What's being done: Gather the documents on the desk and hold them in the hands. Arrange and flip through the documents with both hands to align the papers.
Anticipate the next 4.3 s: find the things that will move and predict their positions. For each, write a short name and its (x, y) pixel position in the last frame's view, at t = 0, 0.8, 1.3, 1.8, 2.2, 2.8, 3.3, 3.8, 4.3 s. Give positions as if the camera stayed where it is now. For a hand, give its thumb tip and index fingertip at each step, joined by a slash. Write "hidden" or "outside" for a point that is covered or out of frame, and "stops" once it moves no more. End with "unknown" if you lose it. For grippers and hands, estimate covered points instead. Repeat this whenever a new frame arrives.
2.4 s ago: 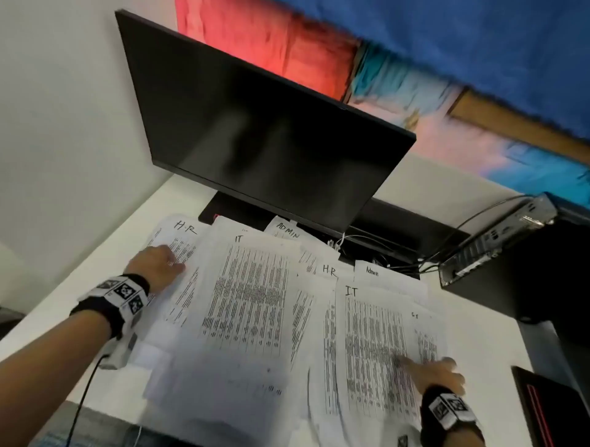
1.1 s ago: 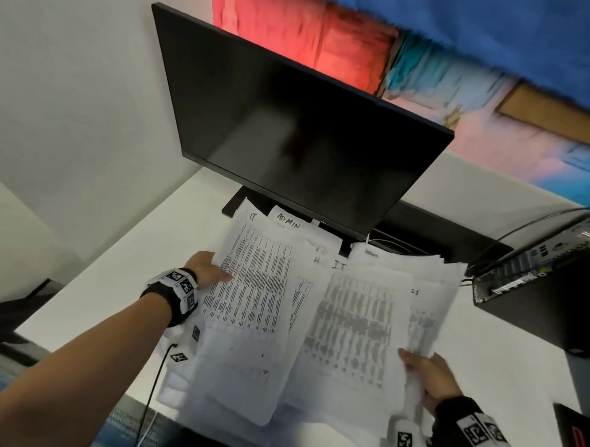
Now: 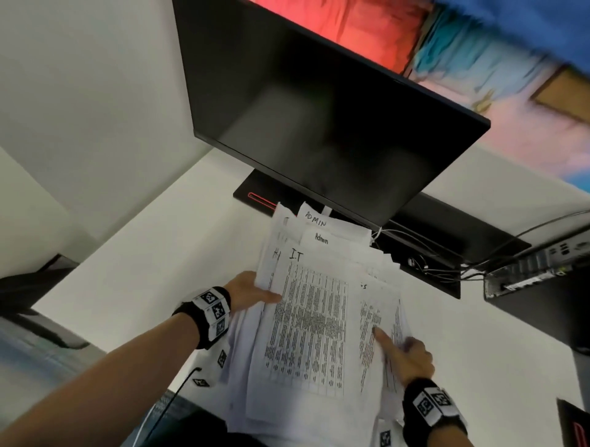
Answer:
stack of printed paper documents: (318, 327) (337, 336) (418, 250) (412, 226) (360, 238) (361, 189) (368, 192) (377, 257) (372, 266)
left hand: (281, 300)/(282, 288) (303, 307)/(306, 288) (332, 256)/(334, 227) (352, 247)/(356, 217) (332, 210)/(324, 184) (315, 164)/(314, 149) (299, 176)/(310, 170) (269, 190)/(289, 205) (301, 254)/(297, 239)
right hand: (374, 330)/(407, 343) (379, 366)/(378, 359) (457, 338)/(449, 296) (414, 279)/(423, 255) (392, 283)/(401, 260) (390, 286)/(403, 271) (419, 275)/(414, 257) (455, 295)/(449, 275) (427, 289)/(424, 276)

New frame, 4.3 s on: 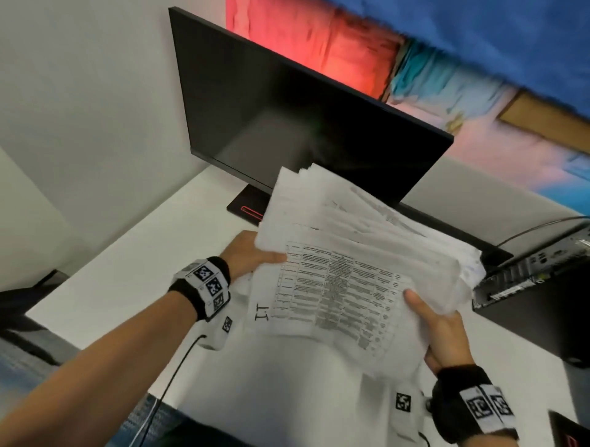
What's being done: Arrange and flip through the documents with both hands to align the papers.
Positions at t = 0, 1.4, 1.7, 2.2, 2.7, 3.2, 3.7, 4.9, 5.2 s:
stack of printed paper documents: (355, 272) (337, 271) (339, 268) (338, 255) (344, 267) (355, 228) (352, 252) (352, 255) (362, 247)
left hand: (287, 261)/(284, 247) (283, 198)/(272, 208) (291, 201)/(280, 203) (291, 212)/(279, 205) (294, 234)/(288, 223) (292, 201)/(296, 195) (312, 237)/(303, 223) (306, 229)/(290, 216) (312, 224)/(292, 226)
right hand: (406, 294)/(404, 281) (396, 303)/(405, 275) (398, 296)/(407, 274) (387, 284)/(394, 267) (393, 300)/(396, 284) (404, 268)/(412, 260) (388, 294)/(392, 275) (393, 281)/(408, 269) (403, 281)/(414, 267)

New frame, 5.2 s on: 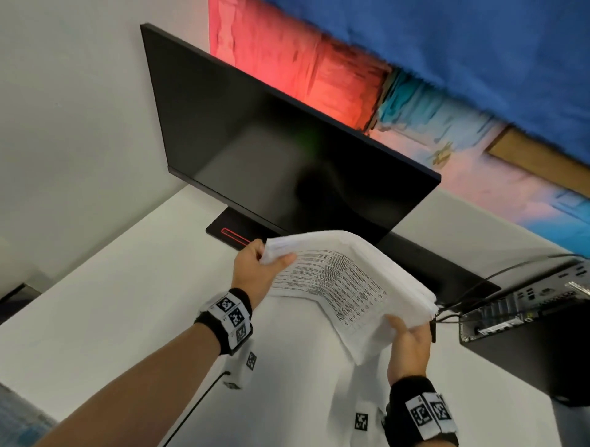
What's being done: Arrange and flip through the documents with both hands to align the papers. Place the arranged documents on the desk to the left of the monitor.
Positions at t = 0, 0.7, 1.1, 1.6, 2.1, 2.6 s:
stack of printed paper documents: (346, 281) (339, 291) (341, 296) (313, 280) (262, 252) (169, 288)
left hand: (293, 257)/(272, 257) (287, 277)/(269, 257) (291, 270)/(281, 258) (295, 249)/(271, 244) (218, 256)/(162, 224) (131, 266)/(129, 267)
right hand: (387, 319)/(400, 303) (383, 337)/(387, 319) (384, 347)/(384, 334) (354, 302)/(392, 255) (294, 275)/(291, 268) (231, 304)/(230, 314)

